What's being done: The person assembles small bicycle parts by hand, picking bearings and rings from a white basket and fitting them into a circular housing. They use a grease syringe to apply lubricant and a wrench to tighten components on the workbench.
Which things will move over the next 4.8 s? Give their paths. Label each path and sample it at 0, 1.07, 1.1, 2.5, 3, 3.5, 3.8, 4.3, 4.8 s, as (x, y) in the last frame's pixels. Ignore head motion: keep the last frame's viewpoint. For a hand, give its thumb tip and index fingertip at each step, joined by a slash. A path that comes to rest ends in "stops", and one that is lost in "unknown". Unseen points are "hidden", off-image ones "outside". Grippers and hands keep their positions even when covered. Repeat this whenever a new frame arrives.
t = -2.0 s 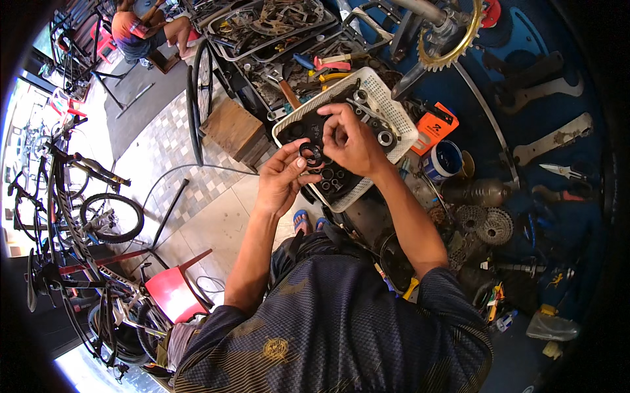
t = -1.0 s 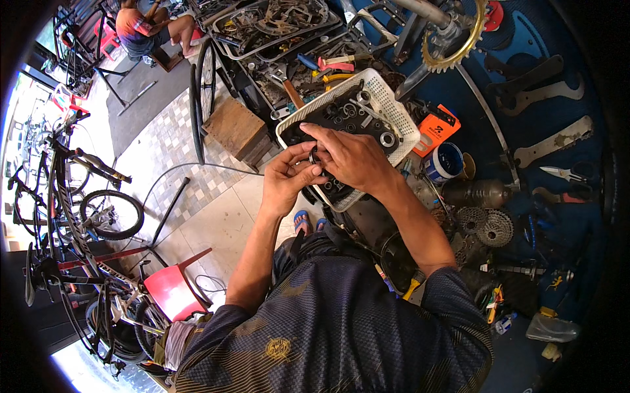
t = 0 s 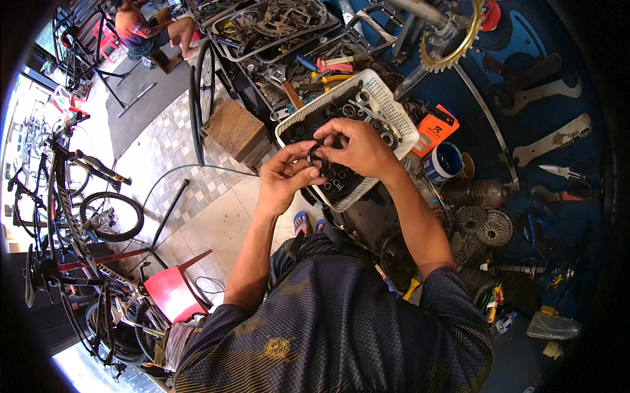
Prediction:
black circular bearing housing ring: (317, 157) (294, 168) (293, 168) (300, 159) (305, 156) (305, 156) (308, 157) (299, 160) (290, 166)
left hand: (315, 171)/(312, 144) (280, 171)/(283, 152) (279, 171)/(282, 152) (294, 168)/(293, 145) (306, 169)/(299, 145) (307, 171)/(300, 145) (307, 174)/(300, 145) (292, 169)/(292, 146) (272, 168)/(278, 153)
right hand: (321, 154)/(321, 136) (327, 145)/(325, 129) (328, 145)/(325, 129) (324, 141)/(323, 115) (311, 154)/(306, 127) (309, 153)/(307, 123) (313, 152)/(311, 119) (330, 129)/(331, 119) (325, 140)/(323, 122)

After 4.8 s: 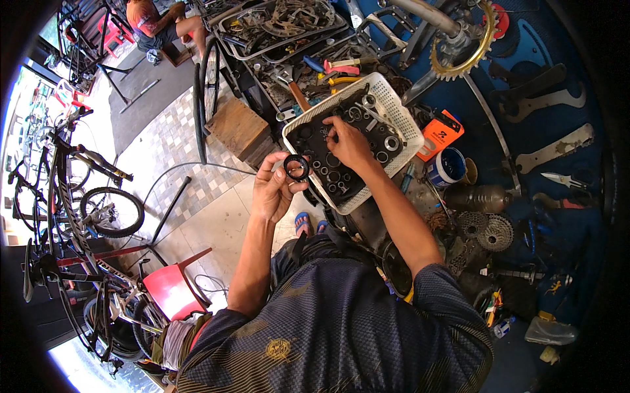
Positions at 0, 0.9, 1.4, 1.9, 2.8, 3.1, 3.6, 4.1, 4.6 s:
black circular bearing housing ring: (296, 168) (298, 163) (302, 159) (301, 162) (299, 163) (299, 163) (302, 158) (309, 156) (310, 160)
left hand: (278, 169)/(285, 154) (282, 166)/(290, 151) (287, 162)/(296, 147) (286, 164)/(294, 149) (284, 166)/(292, 151) (284, 166)/(292, 151) (287, 159)/(294, 147) (303, 160)/(305, 146) (307, 164)/(306, 149)
right hand: (331, 142)/(329, 124) (331, 145)/(327, 125) (330, 143)/(329, 124) (339, 145)/(337, 128) (337, 141)/(334, 125) (336, 140)/(333, 125) (332, 140)/(333, 122) (315, 152)/(315, 135) (316, 156)/(311, 134)

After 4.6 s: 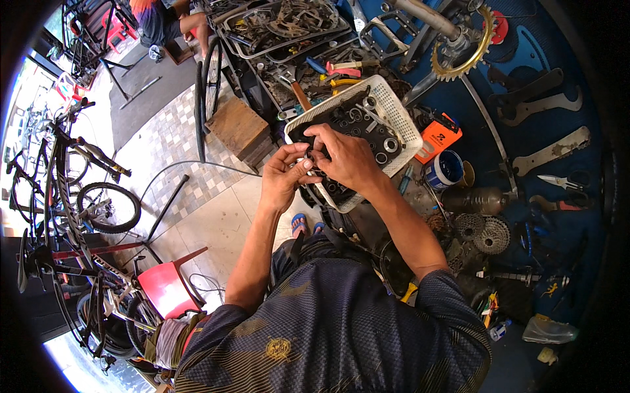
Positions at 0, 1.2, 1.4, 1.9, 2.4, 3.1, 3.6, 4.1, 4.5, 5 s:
left hand: (308, 161)/(307, 147) (307, 164)/(307, 146) (305, 162)/(308, 146) (292, 159)/(297, 148) stops
right hand: (317, 154)/(313, 132) (318, 152)/(317, 128) (317, 153)/(316, 133) (337, 150)/(338, 139) (340, 150)/(338, 136) (334, 148)/(329, 135) (337, 149)/(332, 136) (337, 157)/(331, 148) (344, 151)/(337, 144) (344, 159)/(337, 149)

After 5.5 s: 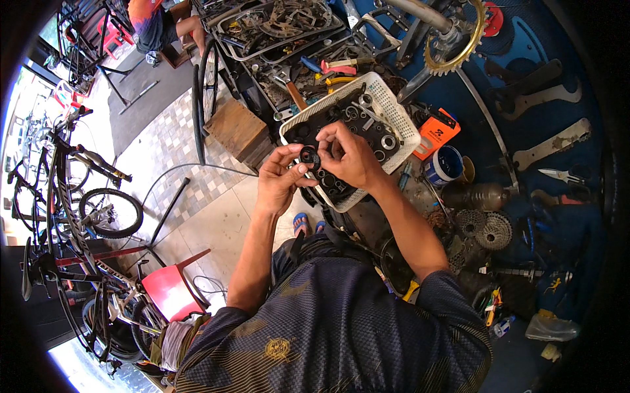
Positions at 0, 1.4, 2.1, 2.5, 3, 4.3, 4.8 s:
black circular bearing housing ring: (309, 157) (293, 161) (295, 163) (298, 161) (305, 159) (293, 161) (290, 169)
left hand: (304, 166)/(300, 147) (284, 167)/(283, 151) (287, 168)/(286, 150) (293, 169)/(292, 148) (303, 170)/(300, 146) (287, 169)/(285, 148) (284, 177)/(281, 157)
right hand: (322, 155)/(324, 137) (331, 139)/(328, 127) (327, 145)/(323, 127) (330, 148)/(329, 131) (311, 156)/(313, 134) (336, 129)/(336, 118) (326, 142)/(317, 125)

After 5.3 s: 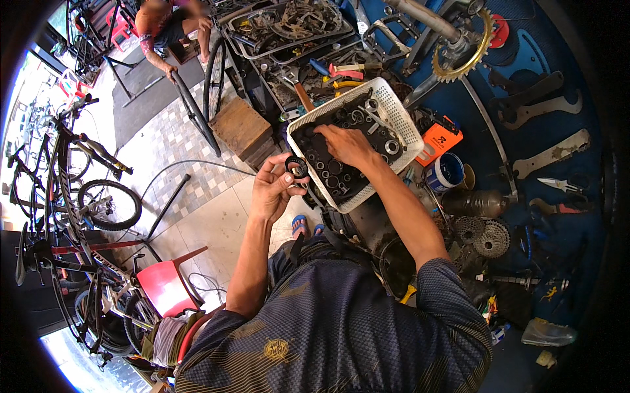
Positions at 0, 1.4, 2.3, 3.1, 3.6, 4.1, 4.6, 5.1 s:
black circular bearing housing ring: (296, 167) (299, 168) (317, 162) (318, 158) (306, 155) (294, 163) (299, 163) (308, 160)
left hand: (290, 174)/(288, 155) (293, 175)/(291, 152) (315, 176)/(308, 156) (317, 172)/(310, 150) (297, 162)/(296, 146) (279, 164)/(282, 153) (287, 165)/(289, 151) (301, 165)/(302, 146)
right hand: (331, 145)/(319, 129) (333, 147)/(326, 129) (322, 160)/(325, 140) (320, 153)/(322, 131) (342, 136)/(344, 127) (332, 140)/(329, 121) (331, 140)/(328, 122) (333, 142)/(335, 125)

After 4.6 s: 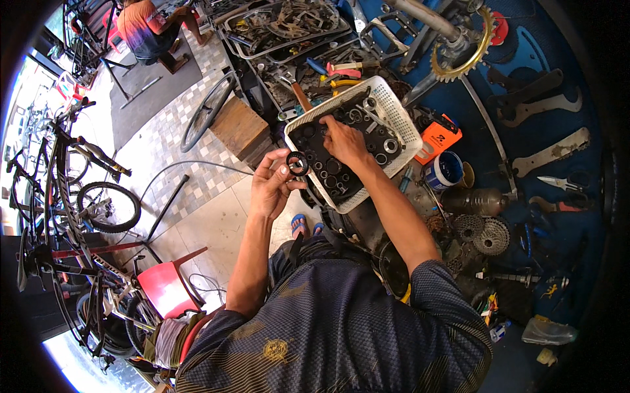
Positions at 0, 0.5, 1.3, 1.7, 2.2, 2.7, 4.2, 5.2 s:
black circular bearing housing ring: (297, 164) (306, 160) (312, 153) (311, 155) (313, 159) (298, 155) (310, 157) (320, 158)
left hand: (284, 166)/(286, 151) (299, 166)/(300, 147) (312, 163)/(308, 143) (312, 166)/(307, 145) (309, 167)/(307, 147) (292, 161)/(292, 143) (307, 169)/(302, 144) (319, 172)/(314, 145)
right hand: (329, 140)/(326, 122) (331, 141)/(333, 124) (316, 153)/(319, 133) (314, 154)/(313, 130) (316, 153)/(317, 126) (339, 138)/(336, 126) (330, 142)/(333, 122) (322, 153)/(326, 128)

